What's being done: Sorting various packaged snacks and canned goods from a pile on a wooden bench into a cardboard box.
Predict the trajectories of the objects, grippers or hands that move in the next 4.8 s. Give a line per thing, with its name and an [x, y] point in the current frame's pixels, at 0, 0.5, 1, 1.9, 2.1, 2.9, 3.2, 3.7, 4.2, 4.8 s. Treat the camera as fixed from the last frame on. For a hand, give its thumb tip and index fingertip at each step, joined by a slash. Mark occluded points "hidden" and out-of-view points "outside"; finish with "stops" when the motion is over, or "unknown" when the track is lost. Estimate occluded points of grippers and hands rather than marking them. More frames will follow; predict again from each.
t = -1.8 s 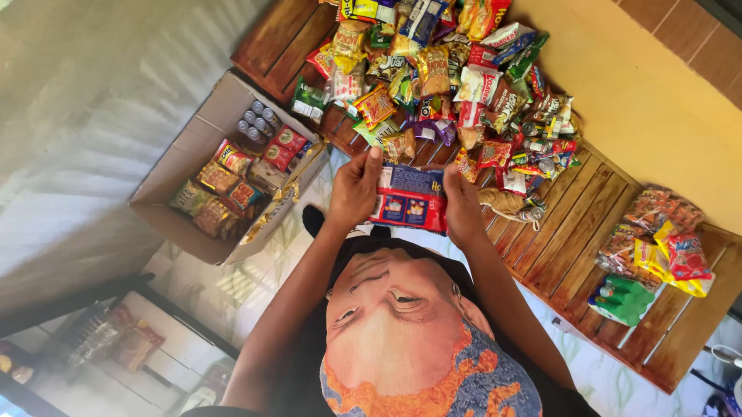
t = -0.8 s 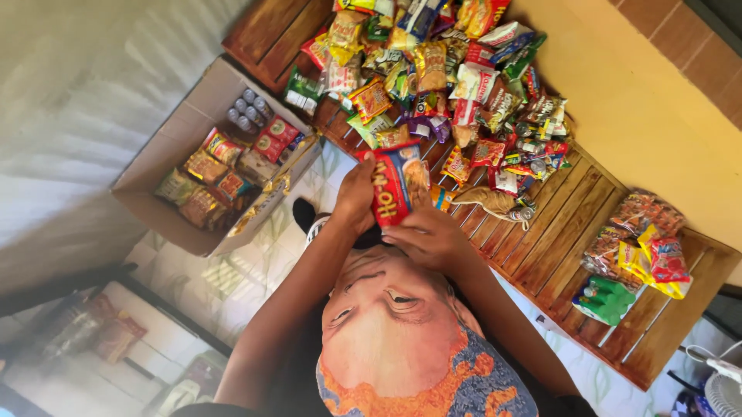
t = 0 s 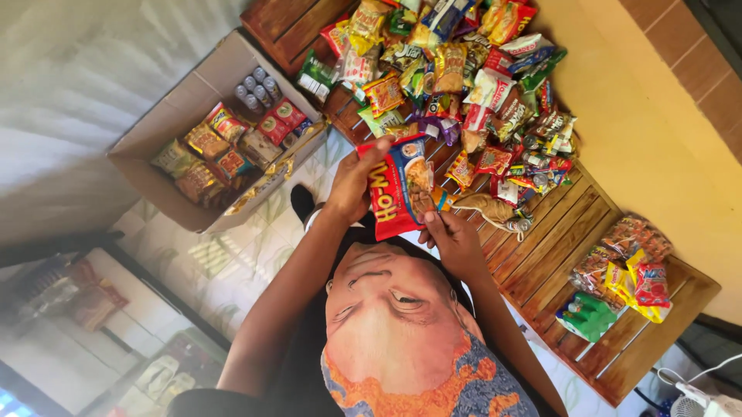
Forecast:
red and blue Ho-Mi noodle packet: [400, 186] [406, 198] [388, 188] [371, 167] [322, 144] [245, 84] [268, 100] [287, 102] [289, 101] [275, 78]
left hand: [382, 144]/[394, 142] [393, 156]/[400, 156] [378, 154]/[385, 153] [353, 172]/[353, 161] [312, 152]/[315, 149] [250, 100]/[251, 106] [269, 109]/[268, 114] [294, 114]/[290, 115] [293, 124]/[290, 123] [246, 145]/[252, 149]
right hand: [430, 215]/[420, 224] [433, 227]/[429, 220] [425, 224]/[421, 205] [379, 175]/[384, 170] [330, 143]/[336, 129] [255, 82]/[262, 80] [277, 103]/[285, 97] [290, 112]/[303, 98] [293, 124]/[298, 117] [284, 112]/[284, 112]

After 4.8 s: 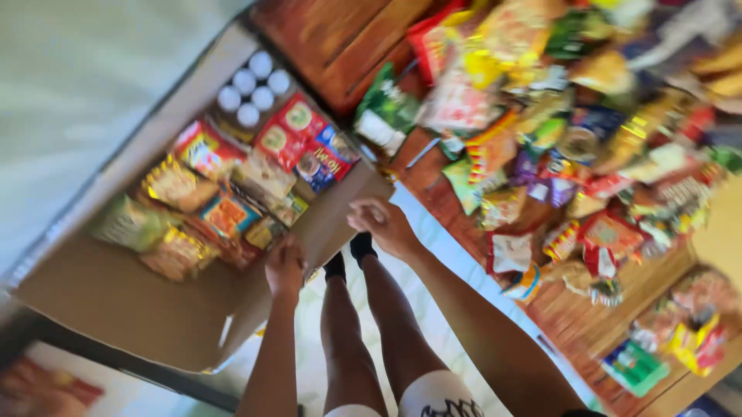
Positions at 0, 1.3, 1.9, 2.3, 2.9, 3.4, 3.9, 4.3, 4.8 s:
red and orange Ho-Mi noodle packet: hidden [674, 233] [674, 233] [664, 224] [664, 243] [648, 232] [656, 283] [671, 328] outside
left hand: [291, 240]/[298, 242] [525, 255]/[521, 249] [635, 248]/[633, 247] [641, 219]/[621, 218] [653, 236]/[631, 238] [621, 234]/[605, 245] [659, 261]/[637, 256] [677, 288]/[653, 290] outside
right hand: [358, 214]/[353, 208] [544, 312]/[542, 304] [662, 233]/[667, 236] [661, 218]/[655, 225] [654, 245]/[648, 251] [643, 233]/[633, 245] [642, 287]/[633, 281] [687, 334]/[663, 327] outside

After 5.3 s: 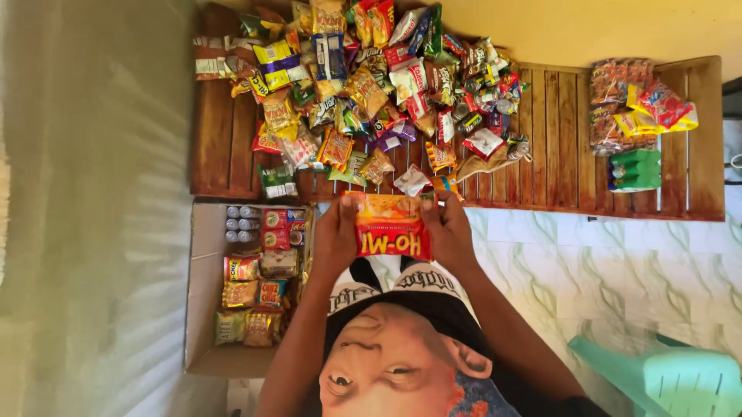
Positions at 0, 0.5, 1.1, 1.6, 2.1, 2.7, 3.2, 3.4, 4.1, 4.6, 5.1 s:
red and orange Ho-Mi noodle packet: [390, 226] [401, 226] [371, 216] [366, 223] [362, 215] [357, 251] [359, 261] [347, 263] [354, 227] [357, 215] [340, 218]
left hand: [351, 200]/[359, 209] [367, 202]/[383, 218] [336, 192]/[358, 186] [333, 191]/[355, 192] [323, 186]/[355, 181] [347, 201]/[343, 203] [349, 214]/[347, 214] [362, 229]/[361, 235] [347, 215]/[361, 215] [328, 195]/[351, 198] [306, 196]/[326, 191]
right hand: [428, 198]/[424, 197] [438, 202]/[425, 205] [405, 225]/[404, 228] [407, 237]/[406, 251] [380, 250]/[372, 247] [396, 242]/[398, 248] [400, 259]/[407, 264] [388, 290]/[386, 253] [378, 249]/[383, 255] [370, 256]/[368, 270] [382, 242]/[377, 253]

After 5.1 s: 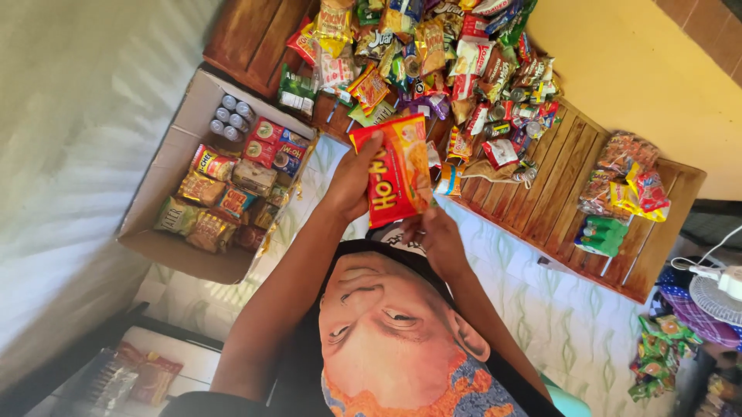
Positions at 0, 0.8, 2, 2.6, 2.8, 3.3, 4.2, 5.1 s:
red and orange Ho-Mi noodle packet: [395, 170] [405, 186] [399, 183] [396, 170] [397, 172] [392, 189] [398, 210] [426, 216]
left hand: [373, 132]/[391, 136] [364, 138]/[398, 147] [377, 146]/[399, 147] [373, 139]/[391, 137] [357, 136]/[391, 131] [370, 145]/[377, 142] [399, 157]/[393, 162] [395, 157]/[399, 158]
right hand: [425, 211]/[411, 220] [428, 217]/[422, 199] [407, 237]/[410, 232] [404, 210]/[401, 202] [413, 212]/[410, 202] [429, 209]/[420, 204] [431, 226]/[424, 227] [445, 206]/[431, 200]

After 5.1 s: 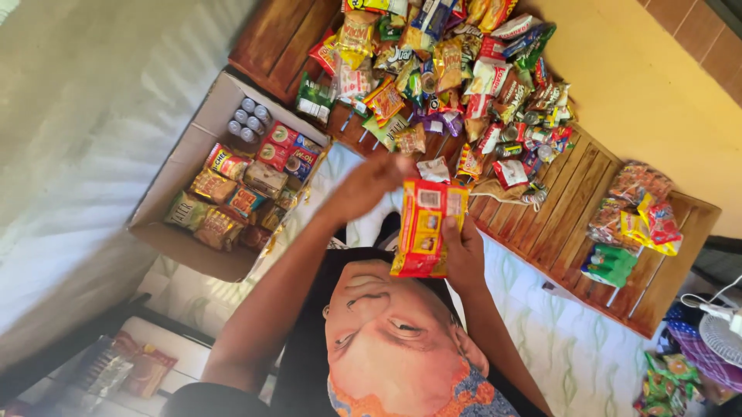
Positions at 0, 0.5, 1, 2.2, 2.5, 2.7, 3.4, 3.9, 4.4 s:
red and orange Ho-Mi noodle packet: [429, 228] [423, 214] [456, 181] [414, 216] [414, 219] [415, 217] [408, 192] [390, 202] [379, 199]
left hand: [403, 169]/[406, 170] [406, 171]/[426, 188] [426, 216]/[427, 197] [413, 206]/[411, 197] [417, 211]/[407, 200] [411, 206]/[411, 197] [388, 183]/[380, 159] [355, 167]/[392, 166] [346, 160]/[387, 160]
right hand: [448, 219]/[434, 213] [427, 228]/[428, 206] [459, 203]/[459, 188] [450, 179]/[436, 176] [424, 186]/[422, 180] [453, 164]/[441, 159] [408, 217]/[422, 190] [404, 268]/[390, 256] [424, 217]/[416, 220]

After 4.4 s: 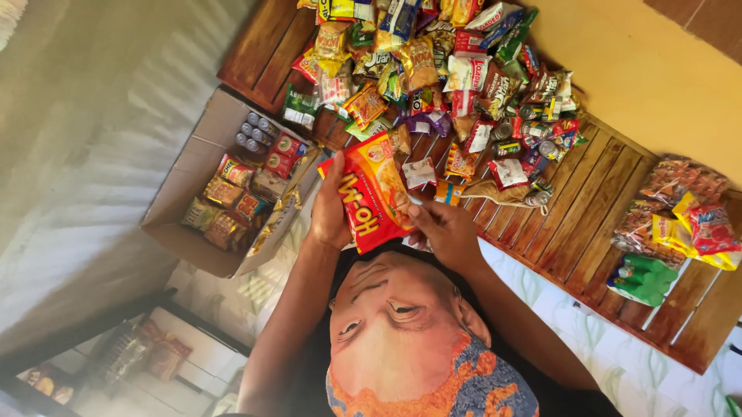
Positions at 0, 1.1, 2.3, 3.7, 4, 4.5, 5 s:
red and orange Ho-Mi noodle packet: [371, 192] [387, 204] [400, 202] [381, 215] [373, 217] [345, 197] [268, 149]
left hand: [338, 154]/[379, 155] [375, 174]/[389, 177] [371, 184]/[374, 189] [332, 198]/[351, 204] [315, 203]/[336, 203] [293, 178]/[310, 199] [238, 145]/[258, 161]
right hand: [415, 211]/[409, 214] [401, 227]/[400, 220] [430, 180]/[415, 182] [406, 177]/[407, 178] [396, 172]/[396, 175] [360, 161]/[365, 175] [263, 117]/[269, 129]

